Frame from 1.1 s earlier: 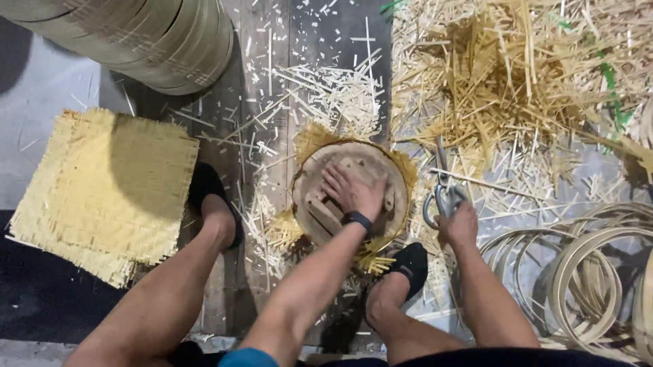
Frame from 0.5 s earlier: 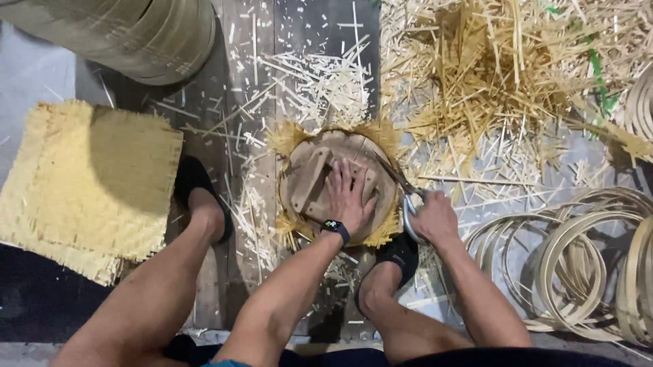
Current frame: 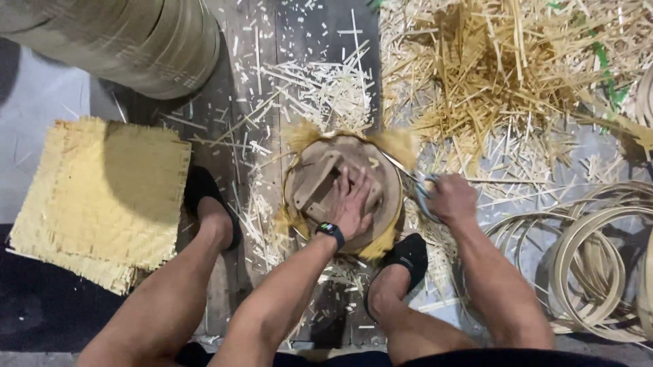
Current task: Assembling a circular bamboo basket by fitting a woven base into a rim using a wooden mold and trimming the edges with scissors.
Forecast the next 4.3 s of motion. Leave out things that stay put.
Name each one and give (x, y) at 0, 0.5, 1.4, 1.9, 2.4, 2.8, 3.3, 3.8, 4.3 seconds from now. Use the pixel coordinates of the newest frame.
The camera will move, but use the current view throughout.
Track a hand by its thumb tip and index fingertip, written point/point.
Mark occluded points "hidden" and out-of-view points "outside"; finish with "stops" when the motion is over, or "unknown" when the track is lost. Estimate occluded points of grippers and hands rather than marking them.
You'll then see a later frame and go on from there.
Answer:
large metal scissors: (416, 181) (416, 182) (413, 187) (420, 180) (413, 177) (416, 186) (411, 187) (401, 181) (411, 180)
woven bamboo offcut strip: hidden hidden hidden hidden hidden (421, 159) (440, 162) (436, 155) (428, 162)
left hand: (368, 214)/(369, 174) (351, 225)/(376, 191) (380, 210)/(346, 174) (371, 230)/(354, 182) (349, 227)/(357, 193) (335, 225)/(356, 198) (377, 207)/(347, 165) (360, 226)/(359, 177) (341, 234)/(363, 193)
right hand: (417, 192)/(439, 188) (416, 195)/(441, 188) (415, 204)/(441, 203) (428, 192)/(440, 187) (415, 187)/(439, 178) (418, 187)/(430, 175) (417, 185)/(425, 175) (416, 182)/(423, 171) (425, 175)/(430, 177)

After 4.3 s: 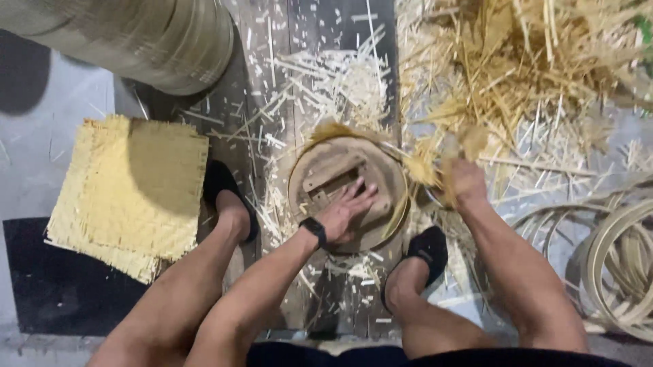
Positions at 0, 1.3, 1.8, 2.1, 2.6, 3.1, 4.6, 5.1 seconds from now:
large metal scissors: (428, 177) (427, 168) (426, 173) (432, 156) (445, 153) (500, 180) (471, 175) (471, 175)
round wooden mold: (347, 194) (346, 191) (345, 196) (348, 194) (348, 207) (351, 202) (349, 195) (349, 195)
bamboo rim with woven base: (348, 195) (347, 192) (346, 197) (348, 195) (349, 208) (349, 203) (351, 205) (354, 187)
woven bamboo offcut strip: (447, 158) (442, 175) (445, 176) (459, 200) (484, 168) (485, 125) hidden hidden
left hand: (355, 233)/(376, 192) (350, 223)/(363, 198) (337, 229)/(357, 213) (341, 238)/(360, 217) (332, 242)/(349, 235) (335, 245)/(351, 231) (305, 167)/(299, 168) (327, 237)/(325, 236)
right hand: (443, 172)/(448, 174) (442, 167)/(446, 172) (433, 179)/(443, 175) (451, 177)/(453, 170) (451, 157)/(467, 167) (494, 188)/(512, 185) (400, 211)/(403, 210) (403, 215)/(403, 212)

